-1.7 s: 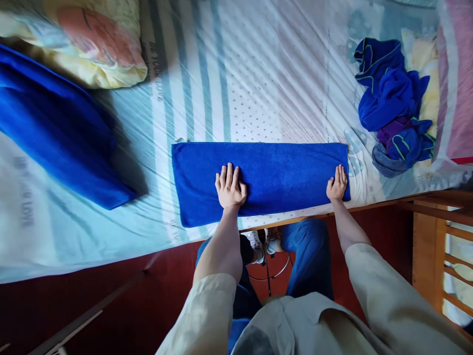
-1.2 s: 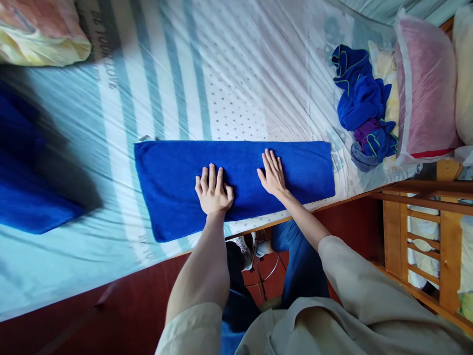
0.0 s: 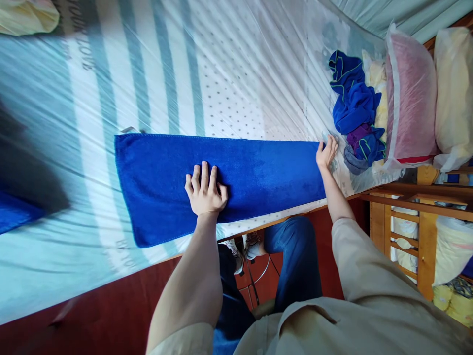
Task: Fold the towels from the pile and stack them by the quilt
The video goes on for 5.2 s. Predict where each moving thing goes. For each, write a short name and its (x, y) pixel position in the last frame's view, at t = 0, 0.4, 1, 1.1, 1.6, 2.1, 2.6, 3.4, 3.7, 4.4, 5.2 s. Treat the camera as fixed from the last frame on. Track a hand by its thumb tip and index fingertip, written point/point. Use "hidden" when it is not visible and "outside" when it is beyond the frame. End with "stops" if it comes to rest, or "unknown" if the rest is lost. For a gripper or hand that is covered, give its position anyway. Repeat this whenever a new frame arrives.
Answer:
blue towel: (229, 179) (229, 179) (229, 179) (229, 179) (229, 179) (229, 179) (229, 179) (229, 179) (229, 179) (229, 179) (260, 186)
left hand: (224, 183)/(216, 164) (224, 183)/(216, 165) (223, 183)/(215, 165) (224, 182)/(215, 164) (171, 201)/(160, 183) (188, 175)/(173, 155) (184, 183)/(168, 162) (236, 216)/(239, 203) (259, 220)/(260, 214) (261, 158)/(263, 147) (264, 141)/(263, 140)
right hand: (321, 141)/(326, 136) (316, 144)/(320, 137) (315, 174)/(316, 164) (314, 173)/(315, 163) (313, 174)/(315, 163) (313, 174)/(315, 163) (312, 174)/(314, 163) (286, 220)/(283, 217) (264, 217)/(265, 216) (262, 210)/(260, 207) (264, 209)/(260, 208)

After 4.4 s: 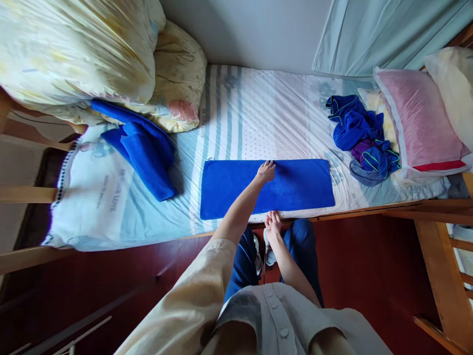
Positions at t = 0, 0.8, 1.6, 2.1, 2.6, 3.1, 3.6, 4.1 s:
blue towel: (268, 187) (267, 188) (273, 191) (295, 184) (301, 201) (290, 244) (269, 207) (267, 159)
left hand: (272, 172)/(276, 166) (276, 161)/(277, 161) (274, 151)/(278, 148) (232, 122)/(230, 112) (226, 126)/(218, 106) (202, 208)/(197, 185) (214, 168)/(210, 161) (218, 164)/(217, 156)
right hand: (273, 211)/(272, 209) (274, 210)/(272, 210) (296, 220)/(294, 224) (365, 185)/(365, 174) (405, 182)/(394, 166) (384, 238)/(383, 217) (321, 179)/(325, 169) (309, 170)/(312, 162)

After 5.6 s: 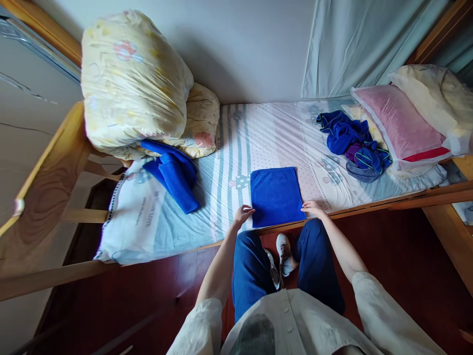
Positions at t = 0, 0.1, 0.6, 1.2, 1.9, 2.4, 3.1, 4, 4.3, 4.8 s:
left hand: (258, 210)/(251, 209) (258, 201)/(252, 201) (252, 175)/(253, 174) (250, 172)/(252, 172) (253, 174)/(252, 174) (266, 177)/(264, 170) (267, 188)/(263, 179) (264, 217)/(260, 206) (248, 226)/(249, 217) (254, 225)/(250, 214)
right hand: (298, 210)/(302, 208) (297, 203)/(299, 201) (291, 173)/(291, 171) (294, 168)/(295, 168) (290, 171)/(293, 171) (274, 176)/(274, 168) (277, 186)/(277, 176) (286, 211)/(286, 200) (306, 211)/(305, 203) (299, 209)/(305, 210)

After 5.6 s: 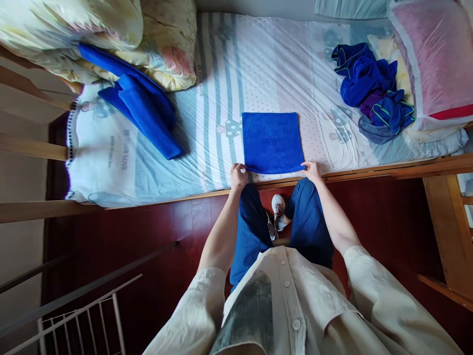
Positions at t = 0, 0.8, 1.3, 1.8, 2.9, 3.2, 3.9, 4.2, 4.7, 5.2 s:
blue towel: (272, 143) (272, 140) (273, 149) stops
left hand: (245, 171)/(247, 168) (246, 168)/(249, 164) (248, 169)/(248, 169) (246, 168)/(245, 171) (244, 172)/(244, 173) (244, 172)/(245, 174) (246, 172)/(244, 171) (246, 172)/(244, 172) (254, 179)/(256, 170) (246, 176)/(252, 167)

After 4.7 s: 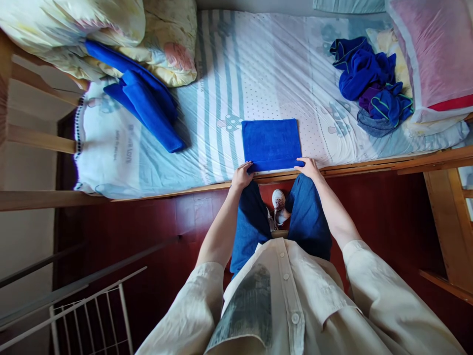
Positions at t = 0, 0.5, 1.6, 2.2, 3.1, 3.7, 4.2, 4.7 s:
blue towel: (272, 145) (271, 143) (271, 149) (271, 148) (271, 149) (271, 147) (272, 150) (272, 155)
left hand: (253, 173)/(256, 163) (246, 169)/(252, 160) (242, 161)/(242, 163) (242, 162)/(243, 164) (249, 166)/(250, 160) (247, 168)/(253, 158) (249, 167)/(251, 161) (245, 161)/(245, 162)
right hand: (295, 167)/(294, 159) (299, 163)/(292, 155) (295, 157)/(300, 160) (296, 156)/(301, 161) (296, 160)/(292, 157) (295, 163)/(288, 152) (296, 161)/(293, 156) (294, 156)/(296, 156)

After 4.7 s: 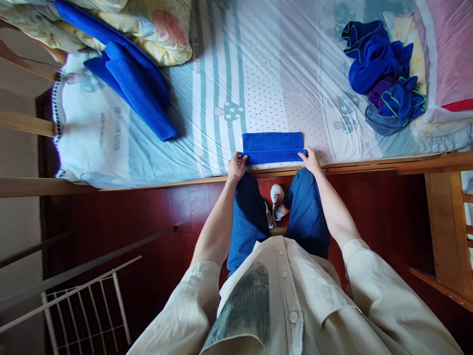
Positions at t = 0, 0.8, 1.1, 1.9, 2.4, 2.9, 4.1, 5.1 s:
left hand: (245, 155)/(244, 155) (243, 155)/(244, 157) (242, 155)/(244, 157) (243, 156)/(243, 154) (252, 167)/(255, 153) (245, 164)/(252, 152) (239, 152)/(240, 153) (248, 163)/(247, 164)
right hand: (297, 151)/(299, 151) (297, 151)/(305, 158) (297, 151)/(306, 157) (300, 152)/(301, 152) (292, 163)/(291, 154) (300, 157)/(293, 148) (298, 149)/(303, 155) (294, 146)/(291, 143)

